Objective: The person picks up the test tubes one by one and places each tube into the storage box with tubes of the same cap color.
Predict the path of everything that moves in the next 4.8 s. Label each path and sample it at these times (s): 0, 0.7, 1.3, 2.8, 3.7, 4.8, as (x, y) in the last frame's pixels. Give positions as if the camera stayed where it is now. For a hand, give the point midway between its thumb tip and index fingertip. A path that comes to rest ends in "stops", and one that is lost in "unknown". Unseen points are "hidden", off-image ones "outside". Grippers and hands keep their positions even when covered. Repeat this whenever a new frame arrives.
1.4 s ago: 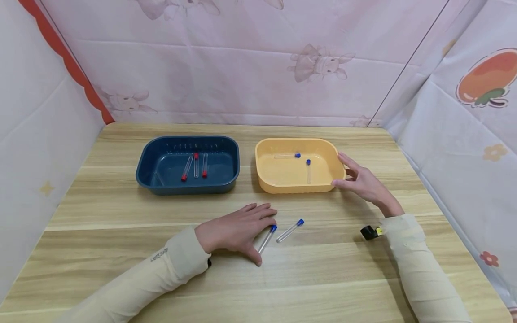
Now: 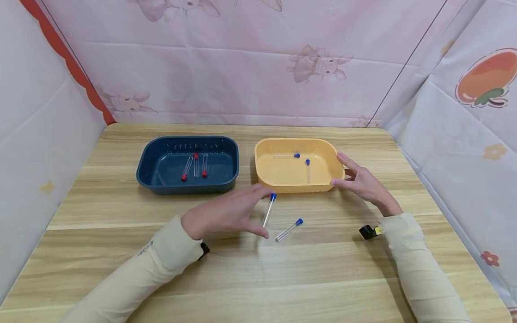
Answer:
clear test tube with blue cap: (269, 211) (282, 190) (290, 171) (297, 163) (295, 169) (297, 171)
left hand: (270, 213) (282, 194) (290, 174) (296, 165) (296, 168) (296, 163)

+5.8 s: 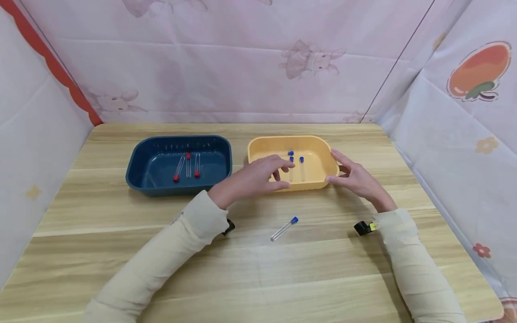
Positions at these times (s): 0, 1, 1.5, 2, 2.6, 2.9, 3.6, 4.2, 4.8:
clear test tube with blue cap: (284, 229) (284, 229) (285, 229) (283, 225) (284, 225) (284, 227) (286, 232) (296, 224) (292, 195)
left hand: (288, 178) (287, 221) (284, 225) (284, 224) (285, 225) (284, 227) (285, 235) (295, 225) (291, 196)

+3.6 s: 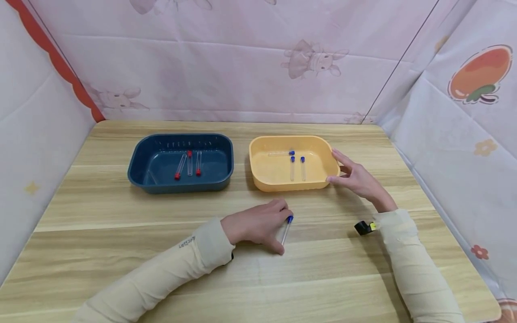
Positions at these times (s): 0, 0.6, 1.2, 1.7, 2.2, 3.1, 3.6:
clear test tube with blue cap: (287, 231) (297, 223) (294, 194) (286, 167) (282, 154) (281, 157) (283, 160)
left hand: (285, 234) (296, 224) (293, 195) (285, 170) (280, 157) (280, 160) (281, 164)

